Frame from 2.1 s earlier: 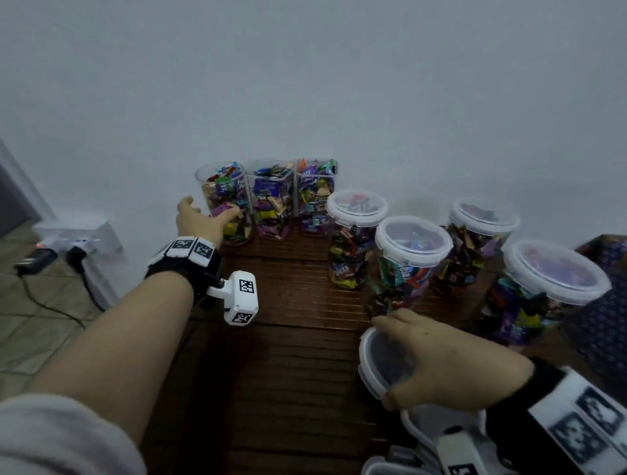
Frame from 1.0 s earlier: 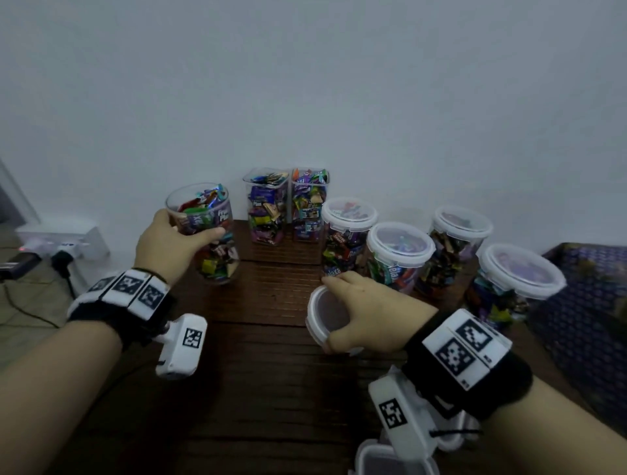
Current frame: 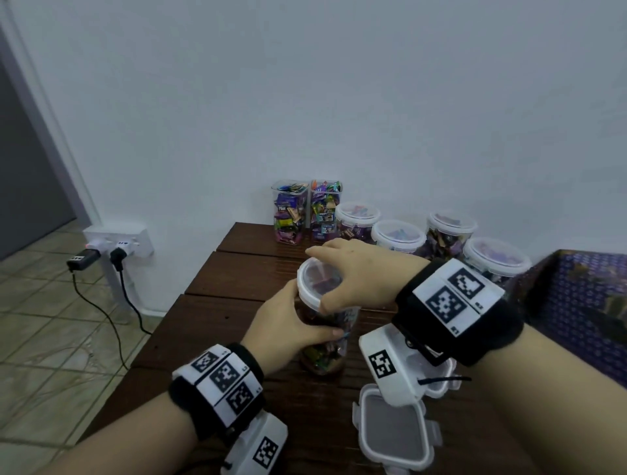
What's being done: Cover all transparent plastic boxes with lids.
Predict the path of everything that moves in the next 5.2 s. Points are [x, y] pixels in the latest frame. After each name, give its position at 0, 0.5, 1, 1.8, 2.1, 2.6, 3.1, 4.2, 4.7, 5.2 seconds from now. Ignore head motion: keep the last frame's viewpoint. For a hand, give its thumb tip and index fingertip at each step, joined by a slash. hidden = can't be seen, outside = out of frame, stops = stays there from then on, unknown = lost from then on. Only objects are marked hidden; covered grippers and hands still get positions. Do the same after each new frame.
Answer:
round clear candy jar: [324, 333] [324, 336] [325, 332] [337, 305] [347, 274] [341, 247] [344, 239] [348, 261] stops
square clear candy box: [289, 213] [289, 213] [289, 213] [289, 213] [289, 213] [290, 207] [288, 208] [292, 308] [323, 334] [327, 336]
round clear plastic lid: [324, 284] [323, 290] [326, 289] [337, 268] [349, 246] [345, 237] stops
square clip-lock lid: [436, 375] [436, 375] hidden hidden hidden hidden hidden [421, 363] [415, 341] [339, 280]
left hand: [344, 333]/[326, 278] [344, 341]/[323, 284] [341, 342]/[323, 286] [344, 314]/[331, 267] [307, 263]/[295, 244] [300, 211]/[262, 201] [302, 205]/[271, 200] [300, 318]/[281, 273] [328, 349]/[313, 294] [324, 349]/[319, 293]
right hand: [317, 306]/[302, 245] [307, 318]/[314, 260] [297, 313]/[341, 244] [315, 285]/[354, 238] [326, 259]/[364, 226] [321, 255]/[354, 220] [326, 256]/[354, 221] [420, 340]/[417, 330] [412, 308]/[422, 309] [353, 294]/[345, 274]

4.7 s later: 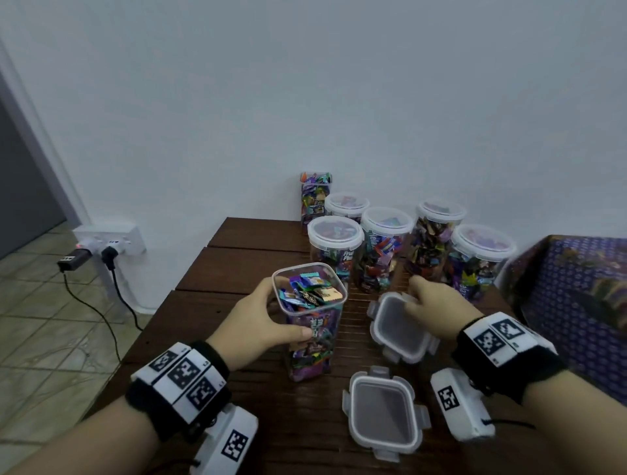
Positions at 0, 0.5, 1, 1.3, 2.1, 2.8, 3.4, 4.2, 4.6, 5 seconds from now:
square clear candy box: [311, 324] [314, 327] [308, 331] [308, 331] [310, 329] [312, 328] [311, 328] [317, 333] [318, 333] [346, 323]
square clip-lock lid: [402, 328] [321, 267] [306, 284] [306, 286] [308, 286] [310, 286] [311, 289] [319, 292] [320, 293] [349, 285]
left hand: [314, 338]/[300, 285] [312, 339]/[306, 284] [310, 341]/[306, 289] [309, 340]/[307, 287] [310, 339]/[307, 289] [310, 340]/[304, 284] [309, 341]/[307, 290] [289, 286]/[312, 290] [289, 289]/[312, 292] [296, 264]/[300, 260]
right hand: [401, 296]/[410, 296] [337, 283]/[330, 263] [312, 306]/[307, 294] [302, 302]/[301, 271] [304, 316]/[284, 271] [314, 321]/[289, 267] [313, 325]/[304, 253] [315, 321]/[311, 276] [316, 324]/[316, 274] [346, 325]/[344, 274]

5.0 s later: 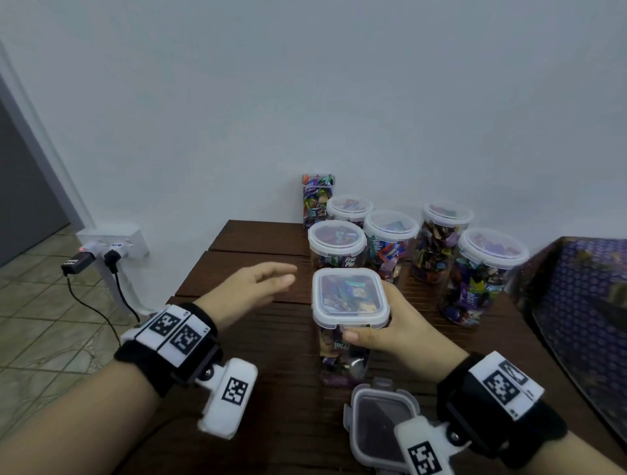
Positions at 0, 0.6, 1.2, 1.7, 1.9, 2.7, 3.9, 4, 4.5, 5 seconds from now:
square clear candy box: [347, 336] [396, 299] [393, 292] [393, 285] [393, 286] [397, 294] stops
square clear candy box: [316, 201] [316, 201] [317, 195] [318, 193] [315, 194] [257, 232] [305, 351] [305, 351] [306, 350] [314, 350]
square clip-lock lid: [350, 296] [403, 264] stops
square clip-lock lid: [382, 426] [382, 426] [382, 426] [382, 426] [382, 426] [382, 426] [375, 344] [372, 322] [305, 293] [316, 304]
left hand: [295, 273]/[300, 267] [302, 214]/[286, 206] [332, 192]/[306, 184] [331, 200]/[321, 187] [327, 200]/[322, 189] [274, 228]/[261, 213] [326, 371]/[302, 292] [327, 371]/[302, 291] [328, 365]/[301, 288] [326, 358]/[317, 303]
right hand: [347, 338]/[345, 283] [395, 295]/[395, 252] [395, 290]/[408, 246] [394, 289]/[408, 241] [397, 289]/[408, 241] [418, 279]/[431, 247] [379, 321]/[384, 320] [375, 294]/[375, 289] [308, 325]/[304, 311] [316, 348]/[310, 340]

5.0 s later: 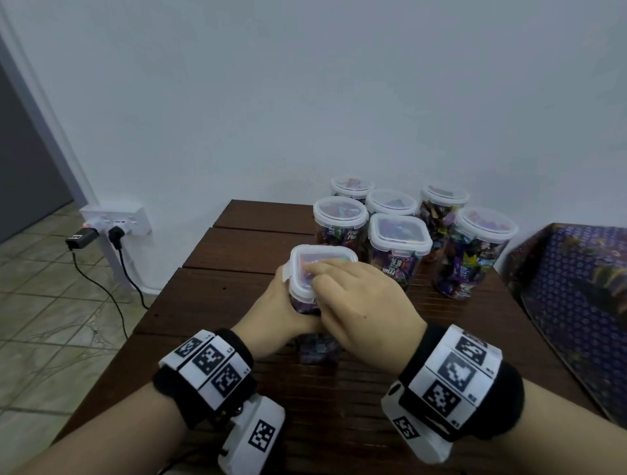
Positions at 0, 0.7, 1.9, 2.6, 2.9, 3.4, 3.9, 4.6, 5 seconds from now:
square clear candy box: [396, 258] [396, 258] [396, 258] [396, 258] [396, 258] [396, 258] [396, 258] [394, 274] [333, 292]
square clear candy box: [318, 311] [319, 312] [321, 315] [322, 313] [322, 315] [322, 312] [322, 311] [300, 311] [230, 284]
square clip-lock lid: [400, 232] [400, 232] [400, 232] [400, 232] [400, 232] [400, 232] [400, 232] [400, 238] [332, 255]
square clip-lock lid: [321, 270] [322, 271] [323, 270] [321, 270] [321, 270] [319, 274] [320, 273] [298, 271] [231, 247]
left hand: [330, 318]/[322, 270] [338, 315]/[324, 262] [326, 317]/[279, 240] [329, 323]/[295, 245] [302, 247]/[306, 235] [318, 248]/[323, 257] [336, 252]/[324, 225] [309, 307]/[303, 240] [239, 275]/[227, 222]
right hand: [323, 302]/[318, 297] [311, 298]/[314, 272] [327, 297]/[332, 260] [325, 295]/[335, 253] [321, 301]/[331, 252] [322, 298]/[334, 250] [364, 283]/[368, 226] [391, 263]/[401, 227] [330, 287]/[320, 228]

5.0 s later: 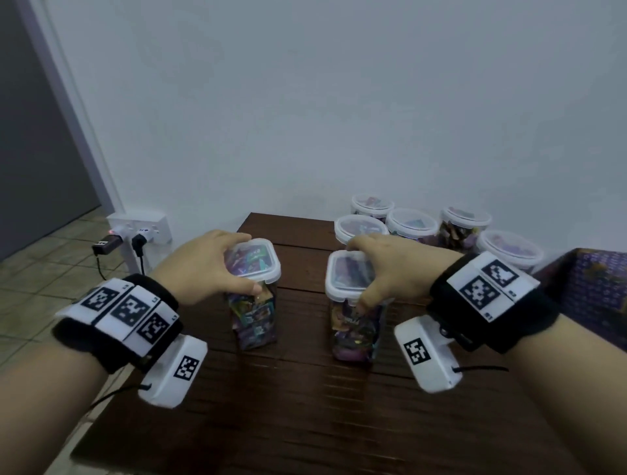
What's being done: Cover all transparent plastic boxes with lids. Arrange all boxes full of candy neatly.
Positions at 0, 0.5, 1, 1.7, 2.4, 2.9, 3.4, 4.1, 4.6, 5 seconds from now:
round clear candy jar: [359, 238] [359, 238] [359, 238] [359, 238] [356, 214] [358, 223] [359, 231] [359, 241] [352, 205] [337, 199]
square clear candy box: [356, 311] [276, 227] [263, 196] [272, 178] stops
square clear candy box: [253, 299] [214, 265] [215, 239] [217, 242] [306, 204] [307, 198] [309, 195] [305, 176] stops
round clear candy jar: [371, 210] [371, 210] [371, 210] [371, 210] [371, 210] [371, 210] [371, 210] [362, 205] [296, 219] [297, 222]
round clear plastic lid: [360, 227] [360, 227] [360, 227] [360, 227] [358, 231] [356, 234] [355, 237] [354, 236] [353, 187] [337, 178]
square clip-lock lid: [355, 274] [274, 209] [263, 176] [266, 170] stops
square clip-lock lid: [251, 261] [213, 233] [216, 215] [214, 212] [308, 182] [308, 177] [312, 172] [303, 171] stops
left hand: [263, 291]/[251, 236] [226, 252]/[214, 214] [222, 229]/[224, 202] [228, 231]/[225, 198] [314, 203]/[311, 174] [309, 191]/[309, 167] [325, 188]/[326, 161] [369, 214]/[365, 193] [306, 208]/[301, 182] [309, 210]/[298, 193]
right hand: [351, 307]/[342, 246] [275, 231]/[273, 189] [258, 196]/[266, 169] [279, 153]/[277, 143] [361, 243]/[348, 211] unknown

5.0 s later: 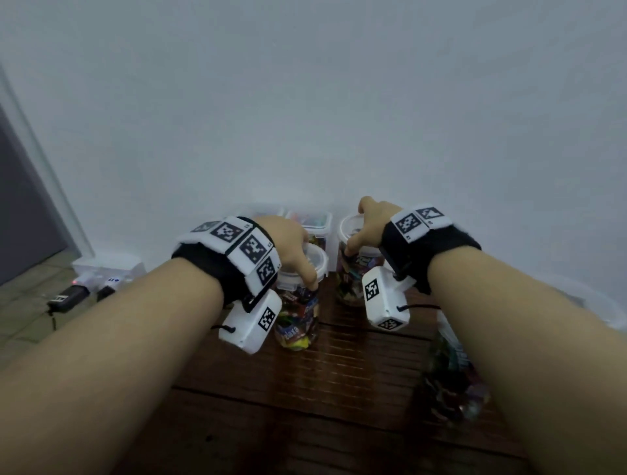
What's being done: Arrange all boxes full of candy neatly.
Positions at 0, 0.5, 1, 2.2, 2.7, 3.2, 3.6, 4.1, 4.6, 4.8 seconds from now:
round clear candy jar: [358, 264] [350, 257] [358, 248] stops
round clear candy jar: [298, 302] [297, 299] [298, 301] [418, 263] [410, 262] [416, 262] [414, 252] [412, 239] stops
round clear candy jar: [456, 377] [456, 377] [456, 377] [478, 270] [482, 268] [487, 266] [609, 284] [609, 284] [609, 284] hidden
round clear candy jar: [563, 337] [563, 337] [563, 337] [563, 337] [563, 337] [563, 337] [563, 337] [595, 356] [590, 351] [579, 321]
round clear candy jar: [621, 446] [621, 446] [621, 446] [621, 446] [621, 446] [621, 446] [621, 446] outside outside outside
left hand: [317, 286]/[300, 251] [312, 284]/[295, 253] [316, 287]/[296, 256] [426, 262]/[429, 207] [423, 250]/[422, 208] [431, 250]/[429, 211] [519, 270]/[514, 217] [605, 338]/[572, 269] [600, 337]/[558, 285] [583, 307]/[551, 256]
right hand: [343, 253]/[360, 214] [337, 242]/[360, 235] [398, 266]/[413, 240] [470, 262]/[468, 227] unknown

